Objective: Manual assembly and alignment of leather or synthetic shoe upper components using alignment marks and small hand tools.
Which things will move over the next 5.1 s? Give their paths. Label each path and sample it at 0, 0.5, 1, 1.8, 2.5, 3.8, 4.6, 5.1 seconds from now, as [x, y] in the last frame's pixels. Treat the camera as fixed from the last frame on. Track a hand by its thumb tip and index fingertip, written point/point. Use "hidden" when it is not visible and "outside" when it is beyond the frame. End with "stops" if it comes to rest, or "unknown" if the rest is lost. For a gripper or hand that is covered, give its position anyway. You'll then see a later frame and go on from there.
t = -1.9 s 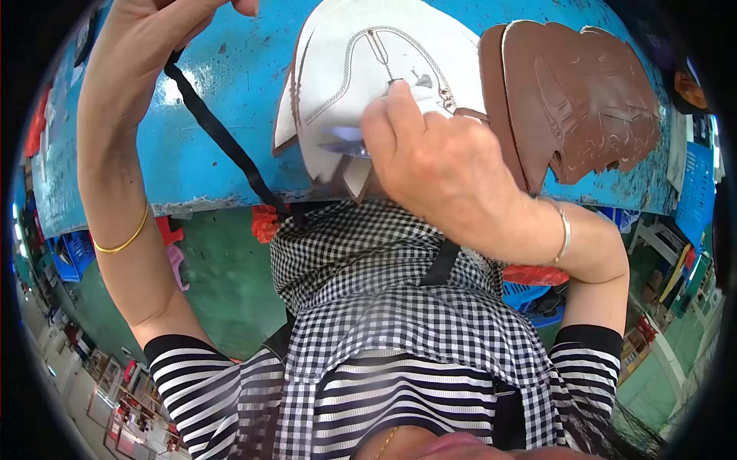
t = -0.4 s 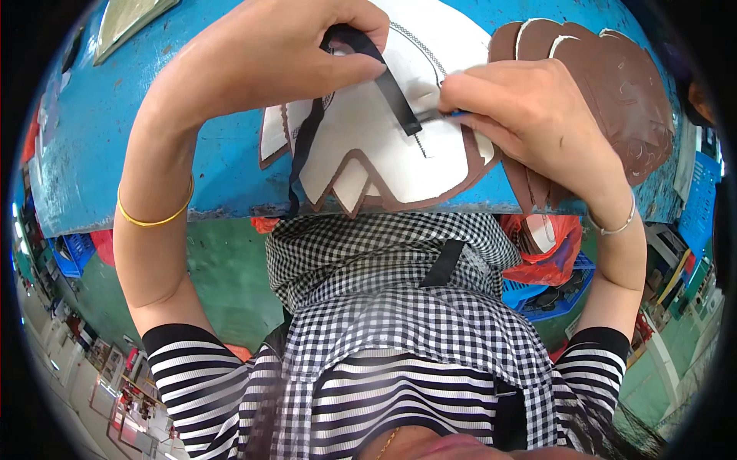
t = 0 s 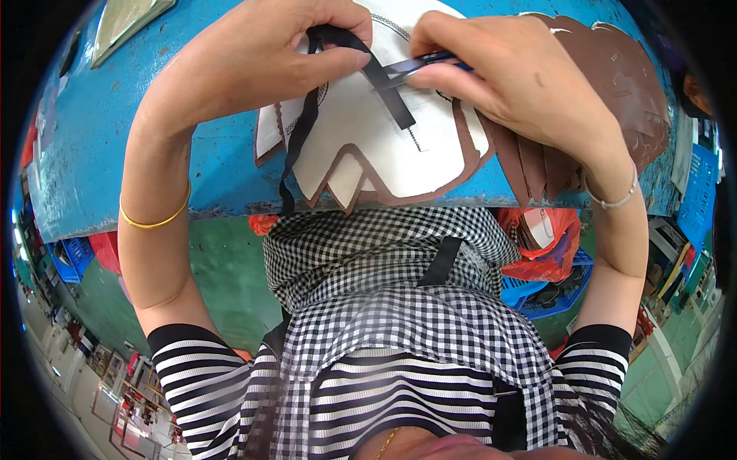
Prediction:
blue thread snips: [417, 64] [359, 144] [400, 134] [465, 122] [437, 62] [588, 191] [491, 122] [431, 160]
long black tape strip: [309, 109] [218, 154] [281, 133] [384, 82] [291, 144] [238, 141] [287, 89] [314, 120]
brown and white shoe upper: [391, 109] [391, 109] [622, 106] [605, 100] [605, 100] hidden hidden hidden
left hand: [355, 70]/[349, 54] outside [370, 78]/[351, 68] [403, 98]/[384, 86] [376, 76]/[366, 68] [352, 36]/[327, 46] [163, 93]/[156, 32] [360, 142]/[355, 135]
right hand: [417, 82]/[438, 55] [409, 143]/[387, 115] [650, 138]/[665, 107] [476, 120]/[469, 99] [427, 75]/[440, 50] [558, 172]/[564, 148] [459, 123]/[455, 111] [406, 175]/[401, 146]

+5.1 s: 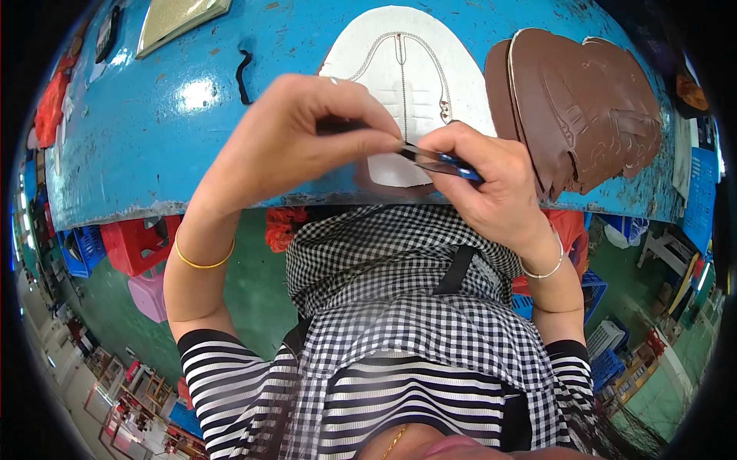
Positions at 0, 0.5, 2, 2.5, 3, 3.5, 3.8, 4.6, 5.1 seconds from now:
blue thread snips: [447, 164] [489, 163] [440, 145] [460, 107] [475, 120] [382, 160] [396, 157] [601, 148] [568, 176]
long black tape strip: [346, 127] [379, 86] [407, 84] [403, 75] [390, 44] [356, 26] [221, 50] [184, 100] [184, 100]
brown and white shoe upper: [403, 92] [403, 92] [403, 92] [403, 92] [403, 92] [403, 92] [435, 95] [615, 102] [574, 114]
left hand: [386, 146]/[381, 141] [392, 115]/[390, 106] [397, 85]/[385, 77] [397, 83]/[382, 83] [397, 73]/[397, 70] [373, 45]/[371, 37] [234, 41]/[227, 34] [272, 17]/outside [552, 67]/[533, 25]
right hand: [425, 180]/[420, 152] [463, 179]/[465, 140] [458, 150]/[454, 138] [451, 118]/[458, 100] [451, 124]/[452, 105] [378, 182]/[398, 111] [398, 183]/[412, 119] [607, 144]/[612, 125] [570, 173]/[578, 157]

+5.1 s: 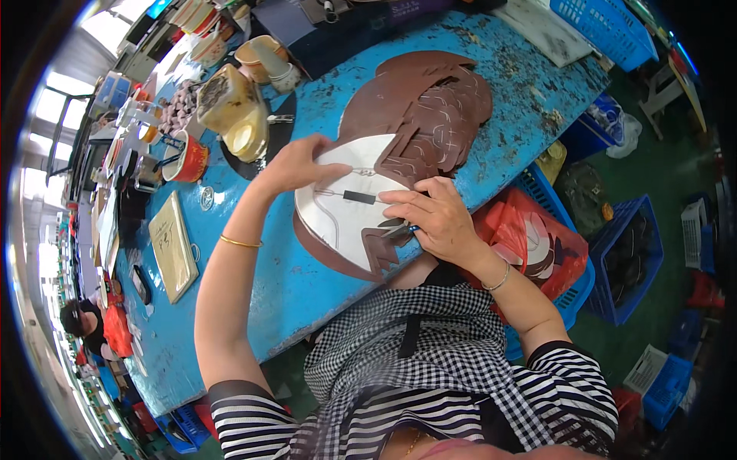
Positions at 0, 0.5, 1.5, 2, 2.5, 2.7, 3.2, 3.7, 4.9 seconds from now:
blue thread snips: [401, 230] [410, 225] [407, 205] [407, 205] [407, 205] [407, 205] [407, 205] [377, 205] [296, 221]
brown and white shoe upper: [358, 198] [364, 227] [334, 330] [343, 329] [344, 334] [350, 336] [337, 328] [227, 320] [223, 320]
stack of brown shoe uppers: [438, 98] [438, 98] [438, 98] [438, 98] [438, 98] [438, 98] [438, 98] [438, 98] [407, 149]
left hand: [345, 171]/[328, 146] [342, 240]/[336, 202] [282, 387]/[276, 313] [323, 410]/[307, 346] [318, 361]/[319, 308] [319, 378]/[314, 313] [333, 350]/[300, 315] [222, 337]/[201, 312] [354, 205]/[393, 181]
right hand: [411, 221]/[394, 213] [419, 221]/[399, 206] [368, 288]/[349, 276] [383, 315]/[364, 299] [378, 310]/[369, 252] [392, 303]/[366, 252] [370, 286]/[360, 276] [390, 211]/[376, 196] [392, 70]/[402, 78]

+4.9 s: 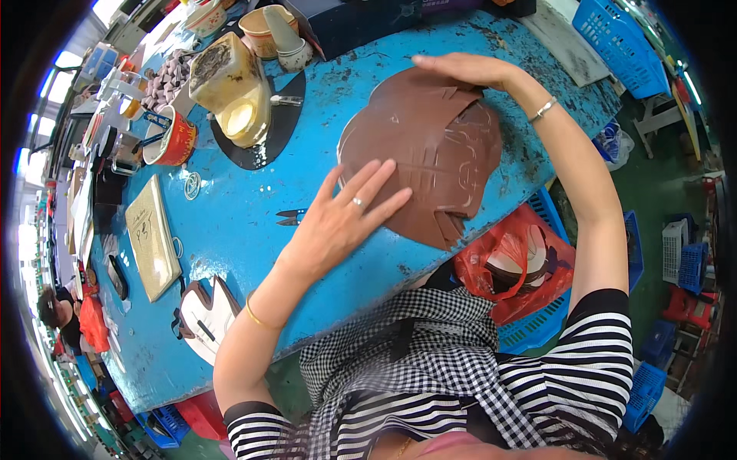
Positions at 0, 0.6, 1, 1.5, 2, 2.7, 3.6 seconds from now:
stack of brown shoe uppers: [424, 155] [410, 239] [401, 266] [337, 298] [349, 351] [346, 363] [316, 315]
left hand: [361, 212]/[408, 190] [379, 270]/[342, 190] [400, 278]/[406, 214] [268, 342]/[284, 299] [295, 401]/[322, 336] [285, 423]/[302, 353] [319, 372]/[291, 337]
right hand: [416, 66]/[418, 74] [413, 216]/[395, 170] [411, 243]/[381, 186] [485, 298]/[443, 260] [398, 356]/[395, 251] [424, 340]/[423, 328] [368, 349]/[366, 292]

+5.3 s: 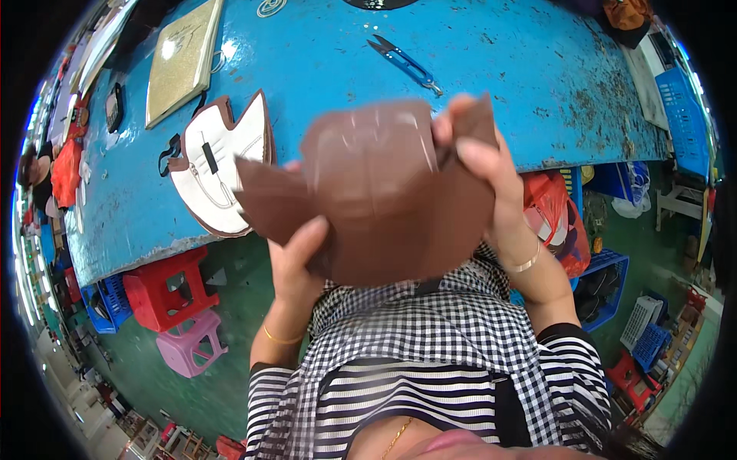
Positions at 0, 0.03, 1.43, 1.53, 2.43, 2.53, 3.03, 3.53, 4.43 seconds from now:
blue thread snips: [407, 64] [407, 64] [407, 64] [407, 64] [407, 64] [407, 64] [407, 64] [407, 64] [443, 51]
brown and white shoe upper: [212, 159] [212, 159] [211, 162] [203, 181] [347, 116] [347, 118] [344, 110] stops
stack of brown shoe uppers: [374, 195] [370, 178] [357, 121] stops
white rubber band: [272, 7] [272, 7] [272, 7] [272, 7] [272, 7] [272, 7] [271, 4] [230, 7] [241, 11]
left hand: [317, 223]/[299, 166] [314, 206]/[288, 153] [198, 200]/[192, 180] [188, 223]/[181, 197] [266, 145]/[249, 182] [240, 71]/[234, 99] [260, 15]/[257, 11] outside [230, 9]/outside
right hand: [472, 148]/[449, 101] [463, 126]/[445, 86] [290, 228]/[262, 204] [289, 259]/[255, 230] [365, 189]/[331, 129] [364, 196]/[331, 132] [360, 207]/[322, 135] [363, 193]/[329, 133] [446, 48]/[449, 46]

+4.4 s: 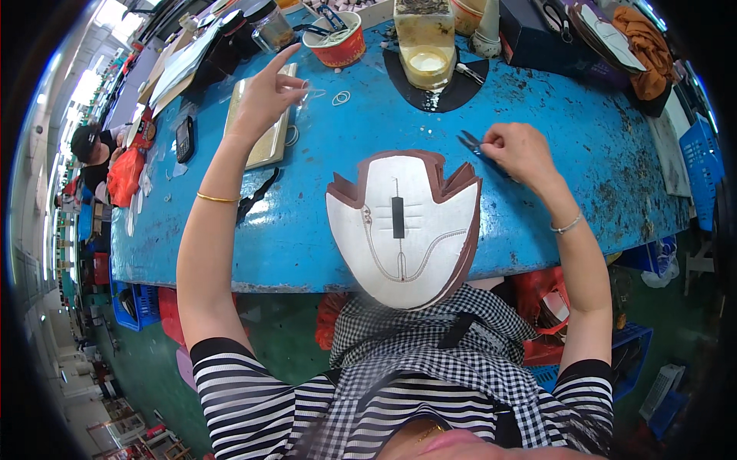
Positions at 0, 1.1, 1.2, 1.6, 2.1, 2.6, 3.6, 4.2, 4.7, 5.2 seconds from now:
blue thread snips: [484, 153] [514, 156] [514, 156] [520, 164] stops
brown and white shoe upper: [398, 219] [398, 219] [398, 219] [398, 219] [398, 219] [398, 219] [395, 257] [368, 247] [370, 241] [519, 378]
stack of brown shoe uppers: [408, 224] [408, 224] [408, 224] [408, 224] [408, 224] [408, 224] [400, 221] [383, 219] [397, 222] [533, 330]
white rubber band: [293, 135] [308, 128] [308, 128] [339, 149] [416, 213] [334, 211] [372, 220] [420, 320] [435, 300] hidden
white rubber band: [313, 94] [319, 108] [319, 108] [319, 108] [319, 108] [319, 108] [319, 108] [319, 108] hidden hidden
left hand: [304, 92]/[302, 55] [308, 135]/[304, 133] [306, 133]/[303, 131] [322, 135]/[320, 147] [369, 220]/[389, 210] [322, 122]/[346, 79] [387, 245]/[385, 177] [346, 225]/[351, 182] [348, 213]/[369, 190] [518, 368]/[549, 312]
right hand: [487, 150]/[490, 147] [520, 152]/[521, 151] [519, 152]/[521, 151] [524, 145]/[525, 127] [427, 227]/[418, 226] [376, 331]/[367, 311] [421, 285]/[391, 278] [468, 307]/[452, 309] [467, 320]/[464, 280] [553, 379]/[554, 334]

